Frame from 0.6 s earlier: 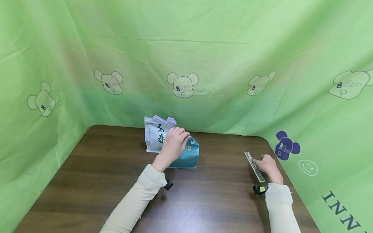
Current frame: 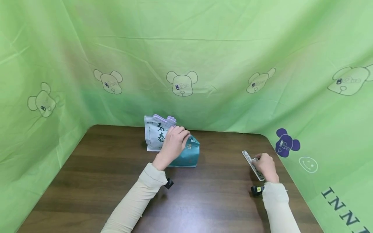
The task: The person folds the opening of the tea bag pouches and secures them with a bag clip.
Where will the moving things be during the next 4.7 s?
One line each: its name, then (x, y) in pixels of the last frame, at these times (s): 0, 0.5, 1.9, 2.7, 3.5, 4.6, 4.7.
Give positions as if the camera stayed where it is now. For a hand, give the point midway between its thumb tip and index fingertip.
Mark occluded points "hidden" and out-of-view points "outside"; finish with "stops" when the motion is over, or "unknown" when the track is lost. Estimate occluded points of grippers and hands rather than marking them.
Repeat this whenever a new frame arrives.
white patterned bag clip: (254, 165) (252, 165) (213, 148) (209, 146) (203, 144) (199, 140) (199, 140)
right hand: (265, 160) (262, 159) (224, 146) (221, 144) (215, 143) (210, 138) (210, 138)

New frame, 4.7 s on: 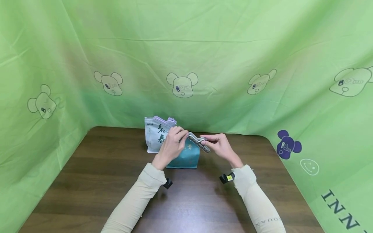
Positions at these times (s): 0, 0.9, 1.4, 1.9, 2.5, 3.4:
white patterned bag clip: (199, 142) (196, 140) (194, 139) (193, 138) (193, 136) hidden
right hand: (210, 140) (207, 138) (205, 136) (205, 135) (199, 137) unknown

